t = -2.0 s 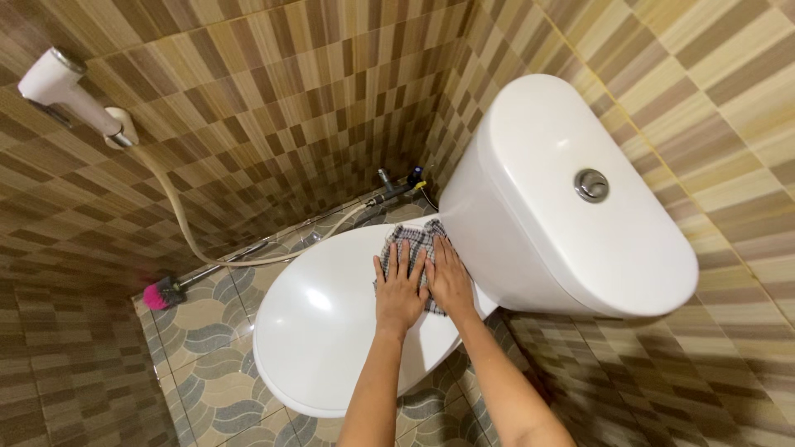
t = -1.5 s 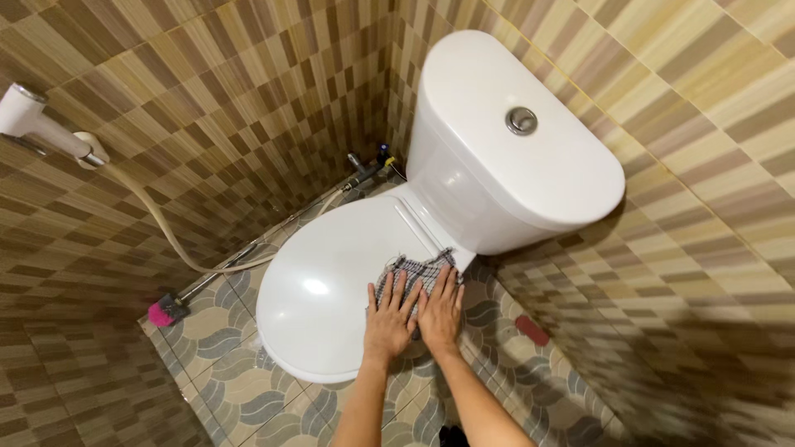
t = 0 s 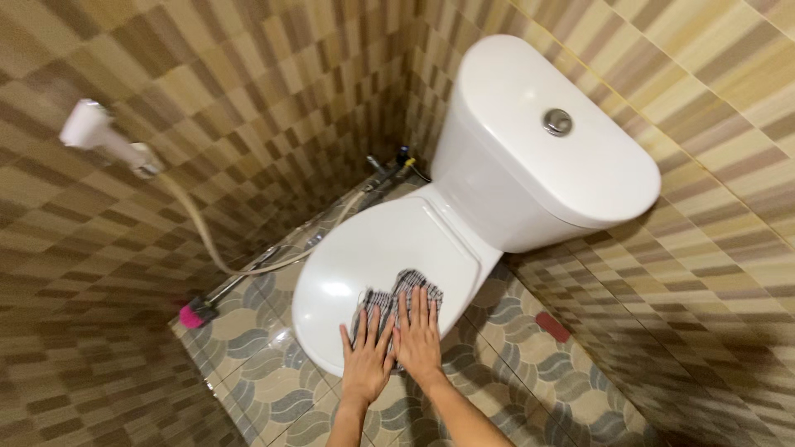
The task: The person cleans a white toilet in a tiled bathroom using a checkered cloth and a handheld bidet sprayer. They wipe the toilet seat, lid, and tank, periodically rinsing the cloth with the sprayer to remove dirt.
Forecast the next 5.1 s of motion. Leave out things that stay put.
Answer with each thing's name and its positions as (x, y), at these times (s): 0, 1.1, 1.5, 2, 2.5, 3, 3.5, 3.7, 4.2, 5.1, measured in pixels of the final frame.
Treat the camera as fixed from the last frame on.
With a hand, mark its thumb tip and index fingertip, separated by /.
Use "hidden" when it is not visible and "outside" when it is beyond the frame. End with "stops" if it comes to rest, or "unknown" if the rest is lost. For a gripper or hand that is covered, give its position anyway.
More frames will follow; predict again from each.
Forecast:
checkered cloth: (395, 310) (355, 335) (368, 338) (327, 281) (393, 212) (317, 270) (404, 216) (438, 228) (436, 291) (451, 267)
left hand: (397, 348)/(393, 311) (383, 367)/(355, 349) (395, 363)/(370, 352) (347, 300)/(316, 292) (349, 294)/(312, 285) (348, 301)/(311, 287) (345, 301)/(309, 287) (343, 303)/(307, 288) (417, 318)/(409, 290) (476, 290)/(473, 261)
right hand: (394, 324)/(404, 290) (364, 357)/(339, 334) (378, 356)/(352, 339) (329, 282)/(311, 258) (391, 197)/(409, 185) (308, 286)/(307, 261) (404, 206)/(415, 186) (440, 229)/(456, 205) (419, 317)/(440, 287) (448, 288)/(474, 264)

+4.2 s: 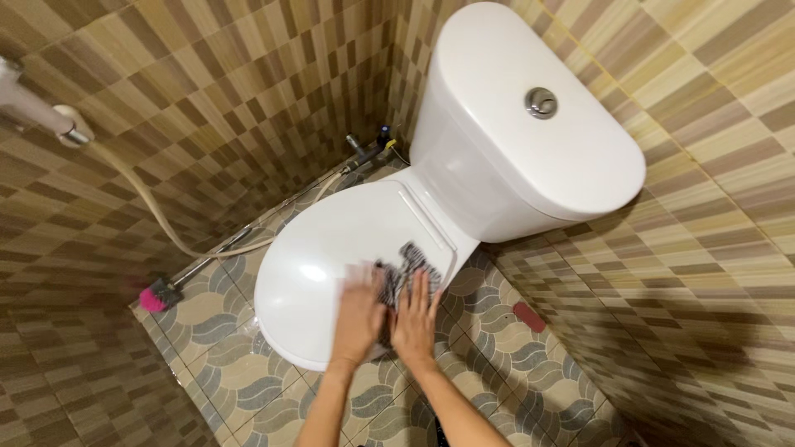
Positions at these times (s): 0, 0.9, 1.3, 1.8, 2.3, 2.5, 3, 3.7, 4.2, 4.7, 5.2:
checkered cloth: (405, 277) (423, 253) (421, 264) (383, 328) (334, 273) (315, 242) (288, 281) (332, 322) (290, 290) (351, 192) (309, 213)
left hand: (382, 305)/(377, 275) (447, 278)/(446, 247) (427, 281)/(430, 251) (381, 350)/(387, 316) (337, 292)/(326, 260) (317, 259)/(304, 231) (304, 301)/(281, 282) (357, 344)/(328, 331) (303, 306)/(280, 294) (302, 264)/(266, 247) (308, 262)/(264, 254)
right hand: (385, 303)/(410, 273) (419, 274)/(448, 250) (419, 273)/(445, 257) (371, 334)/(420, 323) (329, 286)/(362, 248) (312, 257)/(330, 211) (295, 302)/(283, 262) (344, 348)/(315, 320) (293, 310)/(272, 285) (361, 182)/(348, 152) (289, 212)/(315, 213)

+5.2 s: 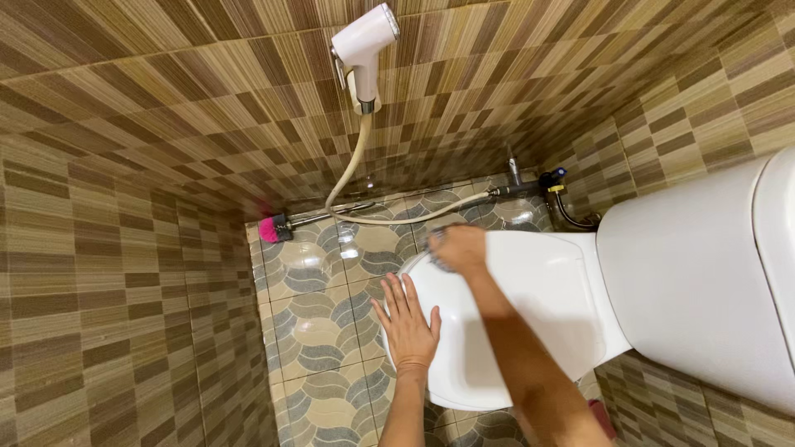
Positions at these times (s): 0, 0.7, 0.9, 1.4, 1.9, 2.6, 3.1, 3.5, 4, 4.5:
checkered cloth: (443, 247) (529, 251) (540, 243) (476, 264) (549, 330) (471, 366) (515, 301) (516, 263) (483, 326) (442, 322)
left hand: (435, 304)/(402, 275) (435, 306)/(403, 275) (435, 306)/(402, 275) (433, 307)/(401, 275) (428, 310)/(401, 278) (461, 394)/(465, 361) (498, 312)/(496, 276) (502, 261)/(497, 229) (467, 353)/(454, 321) (434, 345)/(413, 316)
right hand: (428, 237)/(447, 248) (538, 239)/(547, 231) (544, 221)/(550, 234) (462, 280)/(462, 242) (522, 333)/(549, 305) (459, 400)/(467, 359) (502, 312)/(521, 277) (513, 264)/(527, 236) (475, 349)/(487, 312) (438, 346)/(433, 309)

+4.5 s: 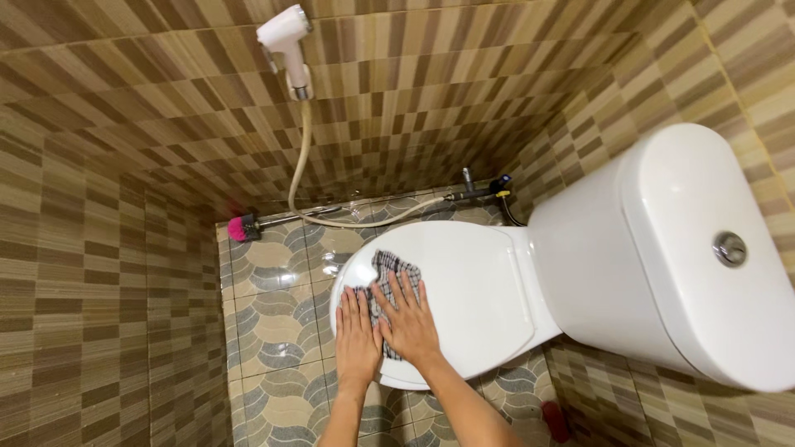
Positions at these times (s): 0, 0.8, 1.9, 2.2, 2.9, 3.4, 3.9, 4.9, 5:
checkered cloth: (385, 296) (352, 288) (352, 247) (360, 272) (385, 247) (466, 226) (489, 273) (467, 311) (478, 303)
left hand: (378, 319)/(358, 292) (366, 317)/(346, 312) (351, 260)/(335, 258) (361, 301)/(341, 291) (400, 259)/(373, 241) (486, 234)/(466, 207) (503, 302)/(499, 266) (462, 342)/(470, 304) (480, 332)/(488, 296)
right hand: (381, 318)/(375, 282) (346, 309)/(332, 286) (342, 259)/(334, 234) (357, 294)/(348, 263) (389, 256)/(384, 227) (472, 228)/(483, 202) (492, 289)/(513, 269) (457, 325)/(494, 317) (469, 318)/(501, 310)

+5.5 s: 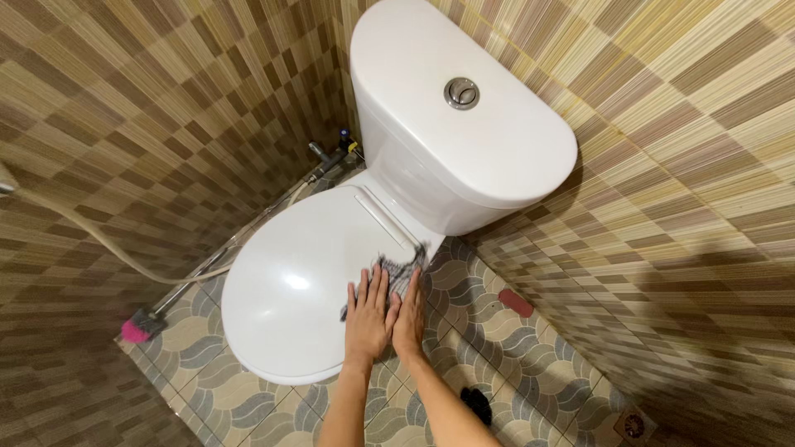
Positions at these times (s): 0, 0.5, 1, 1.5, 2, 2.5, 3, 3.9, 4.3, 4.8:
checkered cloth: (391, 281) (394, 333) (483, 145) (445, 84) (412, 47) (411, 52) (459, 128) (511, 162) (472, 81) (402, 49)
left hand: (397, 301)/(383, 270) (384, 326)/(383, 309) (473, 147)/(462, 98) (459, 101)/(448, 59) (428, 61)/(417, 21) (419, 52)/(401, 18) (476, 140)/(450, 99) (532, 180)/(519, 133) (479, 90)/(475, 56) (401, 47)/(388, 12)
right hand: (396, 293)/(419, 268) (395, 324)/(390, 315) (503, 138)/(515, 91) (465, 100)/(469, 68) (436, 57)/(431, 23) (423, 56)/(414, 24) (482, 147)/(472, 108) (527, 195)/(525, 163) (484, 117)/(488, 75) (412, 47)/(409, 16)

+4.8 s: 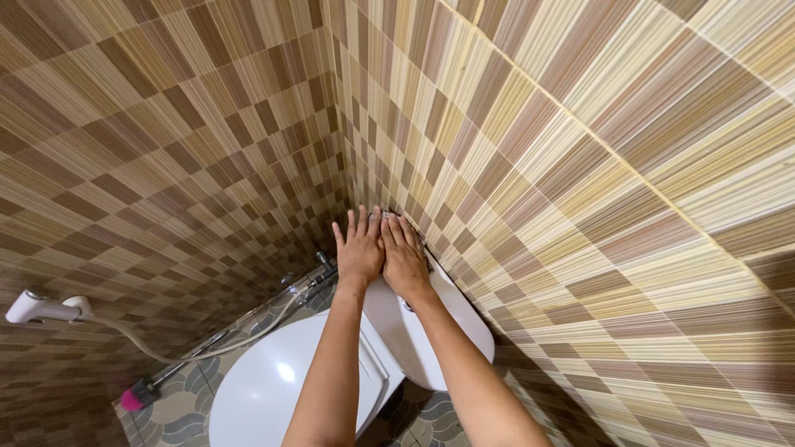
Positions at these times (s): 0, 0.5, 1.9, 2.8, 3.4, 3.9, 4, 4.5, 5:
checkered cloth: (380, 238) (384, 277) (368, 258) (369, 324) (357, 311) (394, 360) (384, 340) (398, 362) (356, 289)
left hand: (381, 234)/(375, 207) (359, 270)/(347, 246) (362, 242)/(353, 227) (353, 299)/(352, 284) (351, 291)/(344, 277) (375, 335)/(359, 317) (363, 323)/(348, 300) (373, 344)/(381, 331) (351, 271)/(331, 252)
right hand: (385, 244)/(387, 219) (369, 287)/(360, 254) (375, 256)/(373, 222) stops

